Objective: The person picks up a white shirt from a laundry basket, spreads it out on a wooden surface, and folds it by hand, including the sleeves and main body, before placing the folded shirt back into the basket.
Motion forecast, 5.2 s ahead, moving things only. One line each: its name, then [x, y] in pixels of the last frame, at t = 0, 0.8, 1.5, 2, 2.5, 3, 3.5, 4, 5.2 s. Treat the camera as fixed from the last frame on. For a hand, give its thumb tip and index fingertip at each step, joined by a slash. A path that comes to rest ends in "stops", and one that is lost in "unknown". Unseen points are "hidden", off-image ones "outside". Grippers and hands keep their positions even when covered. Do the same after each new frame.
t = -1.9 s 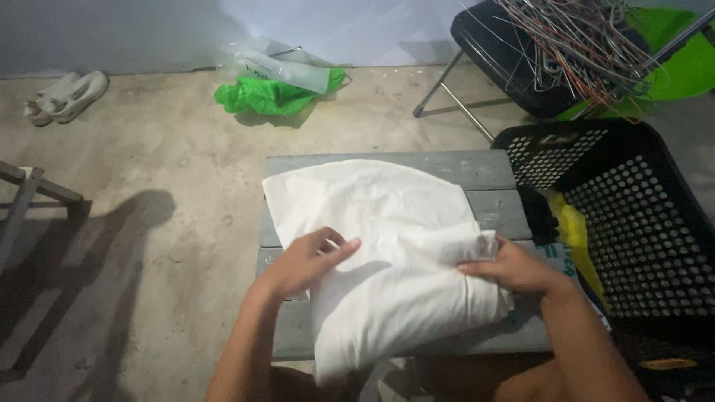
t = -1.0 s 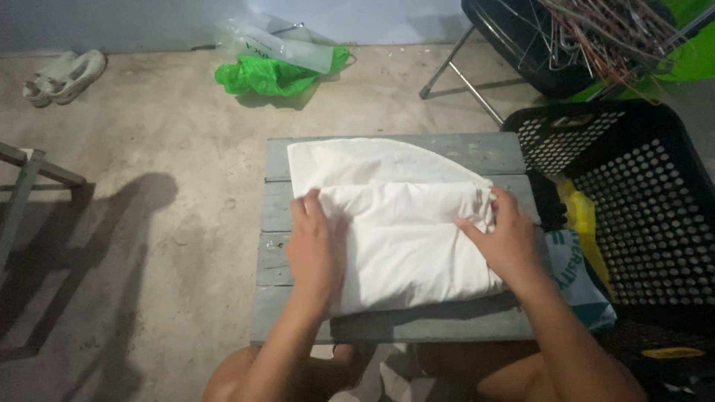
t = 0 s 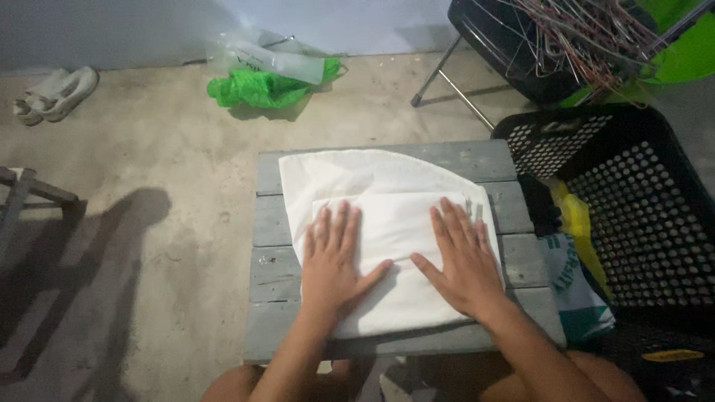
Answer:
left hand: [390, 260]/[352, 205] [423, 281]/[381, 215] [339, 203]/[321, 177] [438, 287]/[404, 220] [379, 256]/[341, 201] [360, 239]/[300, 197] [420, 307]/[374, 224] [423, 301]/[373, 218] [355, 208]/[341, 201]
right hand: [418, 253]/[439, 203] [405, 266]/[422, 214] [414, 263]/[426, 215] [417, 267]/[427, 221] [420, 270]/[433, 223] [421, 265]/[439, 218] [410, 252]/[425, 213] [475, 224]/[511, 190] [440, 240]/[462, 200]

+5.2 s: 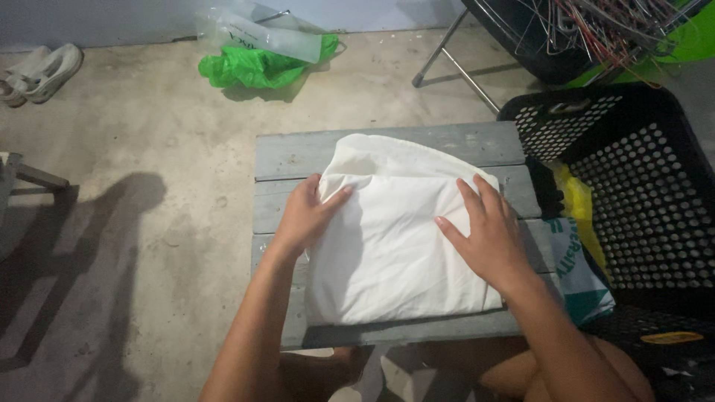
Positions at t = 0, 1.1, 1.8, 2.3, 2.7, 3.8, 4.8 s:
white shirt: [400, 234] [408, 241] [401, 239] [403, 240] [449, 240] [407, 235] [414, 184]
left hand: [351, 190]/[336, 183] [366, 211]/[341, 182] [350, 198]/[322, 178] [372, 255]/[362, 174] [385, 251]/[389, 216] [353, 294]/[366, 245] [385, 240]/[370, 237]
right hand: [440, 223]/[464, 182] [421, 319]/[409, 258] [409, 312]/[404, 255] [490, 231]/[469, 206] [494, 180]/[472, 148] [427, 260]/[431, 240] [404, 227]/[423, 192]

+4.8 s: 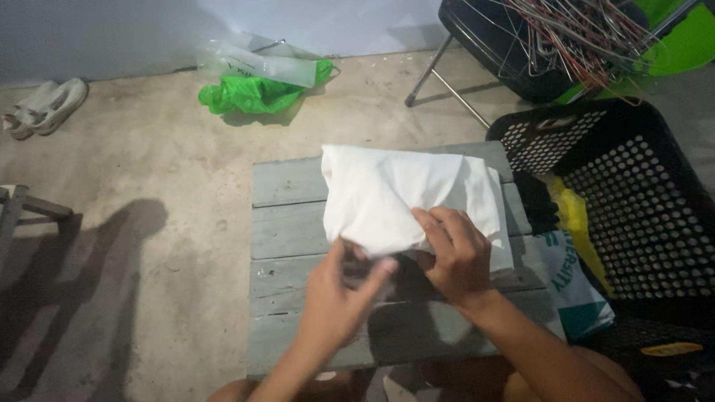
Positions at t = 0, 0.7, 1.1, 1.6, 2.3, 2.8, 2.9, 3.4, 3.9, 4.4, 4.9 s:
white shirt: [411, 204] [409, 227] [405, 224] [399, 226] [392, 252] [386, 252] [387, 251] [395, 254] [404, 282] [451, 233] [378, 232]
left hand: [385, 259]/[371, 256] [355, 238]/[309, 197] [387, 303]/[398, 237] [382, 271]/[393, 234] [350, 236]/[352, 197] [409, 297]/[366, 216] [410, 302]/[367, 218] [387, 262]/[361, 216] [351, 250]/[347, 211] [357, 224]/[350, 210] [385, 305]/[385, 278]
right hand: [403, 246]/[420, 212] [409, 306]/[395, 254] [435, 276]/[413, 245] [466, 241]/[450, 224] [419, 253]/[434, 216] [401, 244]/[402, 197] [403, 244]/[407, 198] [451, 195]/[469, 175] [442, 226]/[448, 204] [490, 277]/[507, 249] [478, 284]/[479, 264]

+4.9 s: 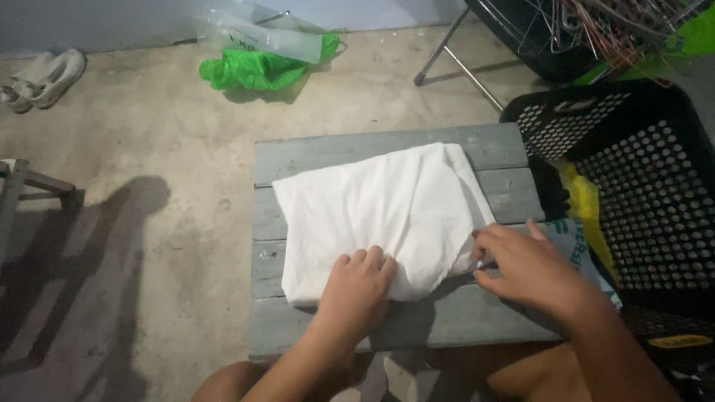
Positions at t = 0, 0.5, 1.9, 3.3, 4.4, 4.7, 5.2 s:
white shirt: [380, 226] [396, 241] [405, 258] [400, 248] [590, 215] [597, 189] [570, 236]
left hand: [386, 300]/[386, 273] [405, 266]/[382, 215] [406, 271]/[378, 210] [340, 224]/[325, 213] [603, 165]/[587, 123] [616, 149]/[622, 105] [600, 188]/[598, 153]
right hand: [482, 280]/[482, 260] [389, 255]/[396, 212] [392, 255]/[399, 208] [453, 224]/[454, 210] [653, 247]/[665, 243] [641, 233]/[657, 232] [602, 276]/[622, 273]

